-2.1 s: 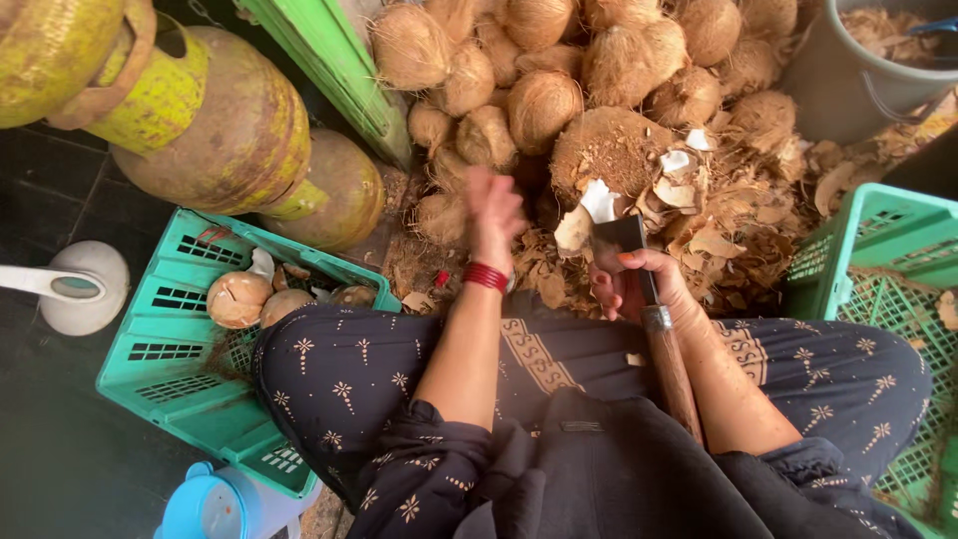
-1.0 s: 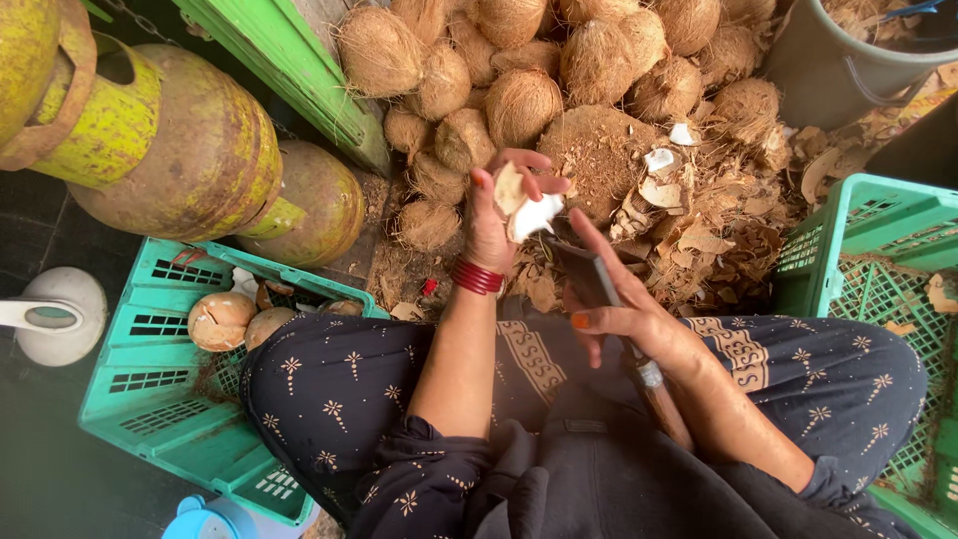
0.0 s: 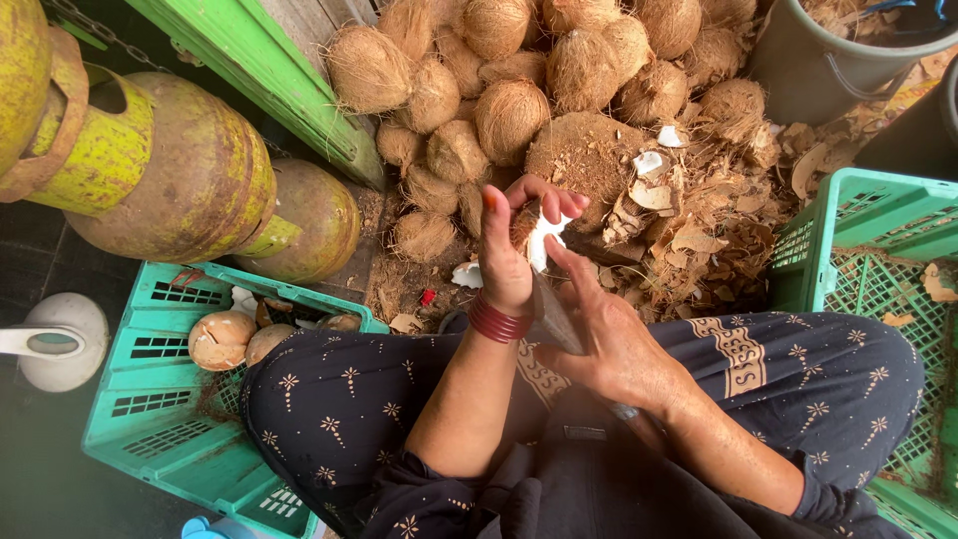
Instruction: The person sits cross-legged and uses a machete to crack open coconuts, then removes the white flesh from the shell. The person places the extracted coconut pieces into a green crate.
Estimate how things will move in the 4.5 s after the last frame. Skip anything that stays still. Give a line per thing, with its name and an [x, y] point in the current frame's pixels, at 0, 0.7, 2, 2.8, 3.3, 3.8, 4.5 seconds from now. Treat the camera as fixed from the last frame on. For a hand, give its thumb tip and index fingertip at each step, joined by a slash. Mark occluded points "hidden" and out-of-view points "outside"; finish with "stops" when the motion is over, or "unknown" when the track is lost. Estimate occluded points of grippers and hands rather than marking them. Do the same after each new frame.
machete with wooden handle: [611, 392] [623, 397] [619, 405] [622, 401] [627, 401] stops
large coconut piece with shell: [540, 234] [567, 243] [555, 242] [564, 242] [573, 246] stops
left hand: [479, 192]/[551, 219] [525, 181]/[576, 207] [525, 216]/[566, 217] [526, 222]/[573, 222] [534, 219]/[580, 228] [539, 194]/[581, 216] [531, 209]/[575, 226]
right hand: [547, 357]/[556, 236] [559, 364]/[552, 268] [549, 365]/[555, 240] [554, 360]/[569, 253] [555, 352]/[581, 254] [557, 348]/[585, 259] [577, 346]/[584, 256]

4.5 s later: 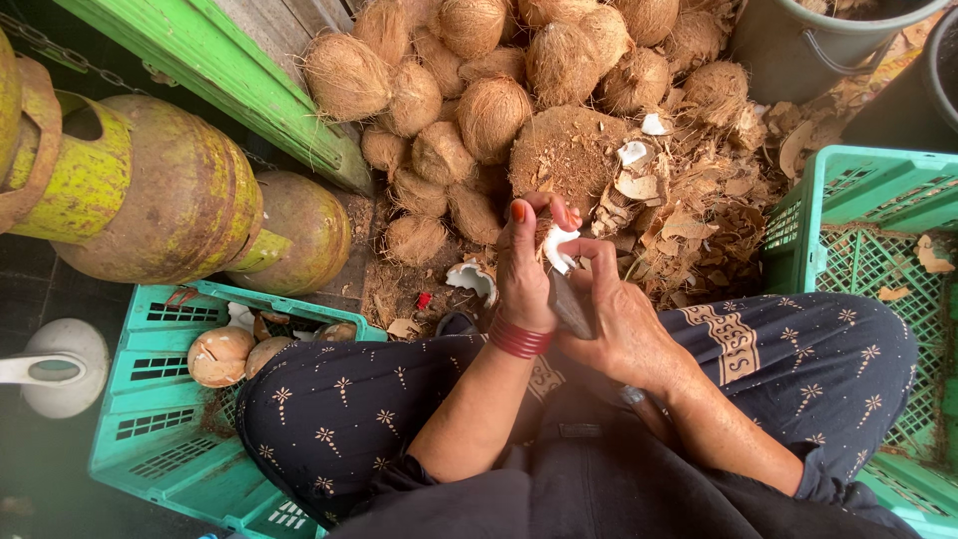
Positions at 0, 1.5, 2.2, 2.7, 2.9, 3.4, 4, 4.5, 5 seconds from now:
machete with wooden handle: [624, 388] [633, 385] [616, 370] [616, 358] [652, 321] [623, 323] [622, 319] [615, 366] [608, 342]
large coconut piece with shell: [555, 244] [563, 265] [545, 246] [531, 237] [533, 202] [548, 257] hidden hidden hidden
coconut piece with fibrous husk: [633, 159] [633, 159] [633, 159] [633, 159] [633, 159] [633, 159] [633, 159] [641, 178] [570, 154]
left hand: [512, 204]/[558, 218] [550, 227]/[573, 245] [516, 205]/[538, 237] [490, 196]/[513, 219] [484, 180]/[503, 176] [527, 227]/[548, 228] [380, 241]/[364, 250] [628, 165]/[647, 141] [559, 137]/[547, 130]
right hand: [569, 338]/[570, 248] [562, 337]/[584, 232] [561, 312]/[568, 220] [566, 309]/[568, 221] [597, 273]/[595, 220] [571, 276]/[553, 217] [583, 285]/[575, 277] [574, 325]/[574, 322] [584, 309]/[568, 291]

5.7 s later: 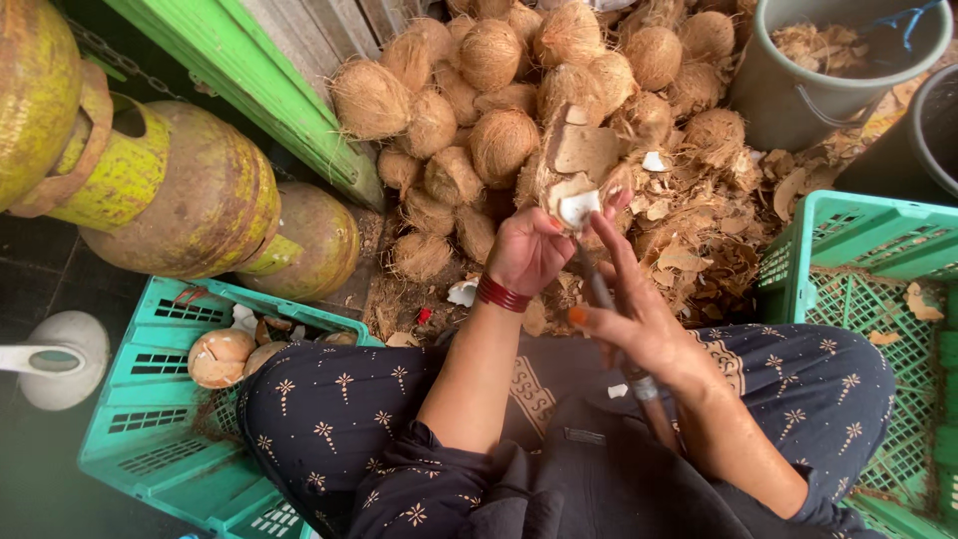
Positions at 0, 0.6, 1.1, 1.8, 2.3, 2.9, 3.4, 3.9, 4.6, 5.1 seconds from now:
machete with wooden handle: [639, 380] [626, 389] [630, 405] [632, 413] [636, 407] [641, 419] [644, 431] [645, 418] [634, 364] [644, 342]
coconut piece with fibrous husk: [578, 198] [572, 214] [575, 228] [577, 244] [584, 244] [603, 252] [601, 266] [608, 262] [493, 236] hidden
left hand: [555, 223]/[592, 173] [553, 189]/[594, 180] [551, 194]/[595, 218] [550, 218]/[598, 233] [545, 221]/[609, 225] [573, 214]/[614, 241] [567, 233]/[616, 242] [572, 229]/[620, 237] [513, 223]/[539, 228] [345, 275]/[365, 267]
right hand: [578, 320]/[598, 220] [565, 335]/[591, 221] [568, 344]/[606, 211] [566, 346]/[604, 238] [574, 345]/[597, 248] [572, 355]/[607, 253] [570, 366]/[611, 255] [580, 342]/[615, 255] [580, 299]/[579, 247] [602, 268]/[572, 253]

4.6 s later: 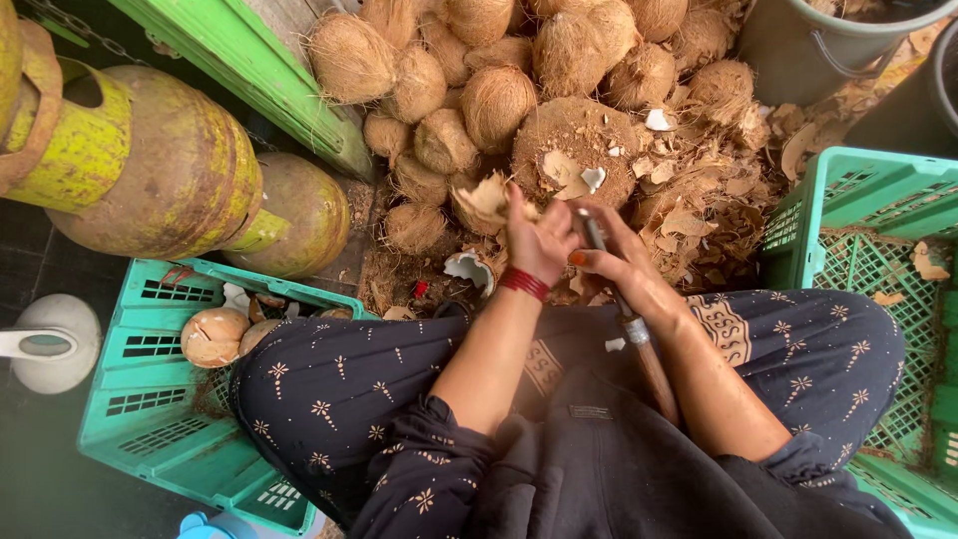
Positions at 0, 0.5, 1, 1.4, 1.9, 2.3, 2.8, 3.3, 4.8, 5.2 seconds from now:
machete with wooden handle: [635, 329] [643, 306] [601, 364] [611, 353] [629, 335] [638, 367] [636, 382] [622, 394] [636, 412] [638, 411]
small white coconut piece with shell: [657, 120] [657, 120] [657, 120] [611, 132] [546, 149] [563, 191] [561, 209] [563, 233] [563, 244] [577, 249]
left hand: [508, 186]/[535, 190] [334, 245]/[354, 236] [557, 115]/[552, 92] [639, 176]/[662, 140] [542, 133]/[563, 120] [492, 140]/[561, 144] [479, 166]/[575, 152] [533, 169]/[558, 189] [539, 168]/[564, 230] [561, 174]/[579, 219]
right hand: [579, 264]/[578, 209] [601, 231]/[570, 216] [552, 301]/[551, 297] [523, 330]/[525, 320] [586, 262]/[568, 249] [568, 299]/[581, 187] [568, 329]/[578, 196] [553, 346]/[577, 221] [564, 347]/[584, 212] [559, 342]/[593, 235]

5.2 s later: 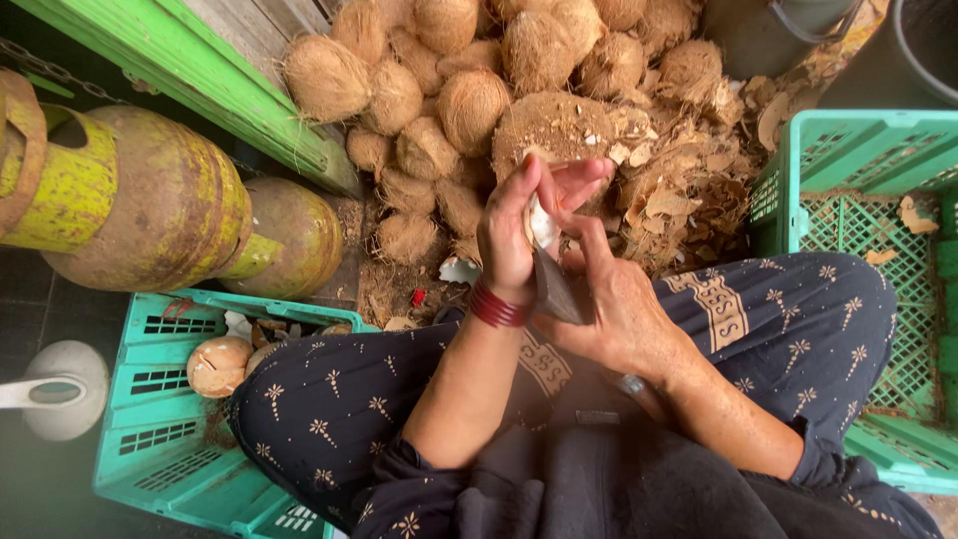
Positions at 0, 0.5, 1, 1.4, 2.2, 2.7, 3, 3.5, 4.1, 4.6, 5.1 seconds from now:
machete with wooden handle: [623, 377] [621, 373] [628, 351] [603, 314] [619, 294] [634, 300] [647, 309] [617, 335] [659, 288] [629, 294] [628, 334]
small white coconut piece with shell: [542, 225] [546, 231] [577, 225] [523, 244] [353, 205] hidden hidden hidden hidden hidden hidden
flat shell shard with white flesh: [550, 171] [550, 171] [550, 171] [550, 171] [550, 171] [550, 171] [550, 171] [550, 171] [548, 187] [489, 198] [458, 198]
left hand: [523, 160]/[545, 200] [518, 179]/[545, 217] [521, 190]/[545, 219] [502, 224]/[531, 186] [296, 180]/[325, 180] [288, 308]/[254, 351] [447, 271]/[425, 244] [452, 278]/[438, 258] [528, 175]/[532, 162] [480, 168]/[499, 143] [443, 155]/[487, 136]
right hand: [541, 321]/[562, 215] [544, 311]/[565, 211] [560, 300]/[582, 215] [545, 273]/[539, 190] [563, 246]/[544, 209] [583, 246]/[565, 222] [599, 250]/[584, 230] [584, 292]/[581, 292] [660, 240]/[595, 214] [584, 225]/[550, 227] [547, 272]/[551, 206]

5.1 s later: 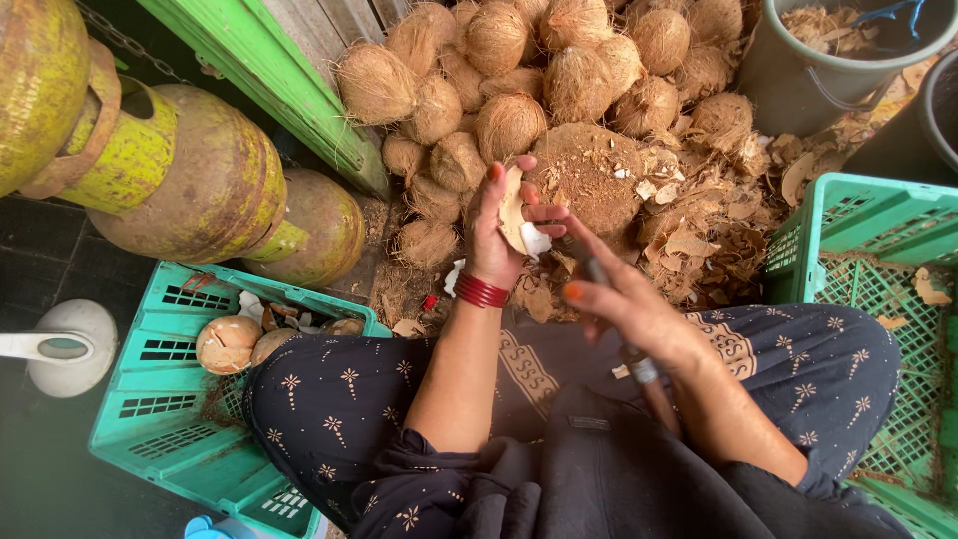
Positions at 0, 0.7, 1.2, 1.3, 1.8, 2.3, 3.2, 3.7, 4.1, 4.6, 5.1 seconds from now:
machete with wooden handle: [641, 367] [603, 391] [611, 396] [611, 397] [610, 395] [611, 391] [635, 370] [855, 415] [850, 442] [811, 385] [757, 325]
flat shell shard with white flesh: [519, 220] [498, 230] [501, 228] [508, 234] [520, 237] [520, 238] [520, 225] [704, 155] hidden hidden hidden
left hand: [485, 172]/[527, 159] [510, 180]/[527, 175] [516, 192]/[535, 193] [521, 198]/[539, 193] [526, 189]/[554, 192] [530, 189]/[555, 194] [490, 187]/[513, 192] [696, 195]/[653, 147] [707, 350]/[714, 350] [641, 285]/[642, 279] [481, 235]/[479, 229]
right hand: [569, 296]/[578, 233] [521, 339]/[550, 245] [535, 352]/[549, 241] [531, 349]/[548, 239] [528, 343]/[549, 250] [532, 335]/[547, 254] [568, 294]/[581, 239] [933, 317]/[852, 269] [944, 360]/[836, 303] [872, 292]/[791, 262] [776, 235]/[718, 226]

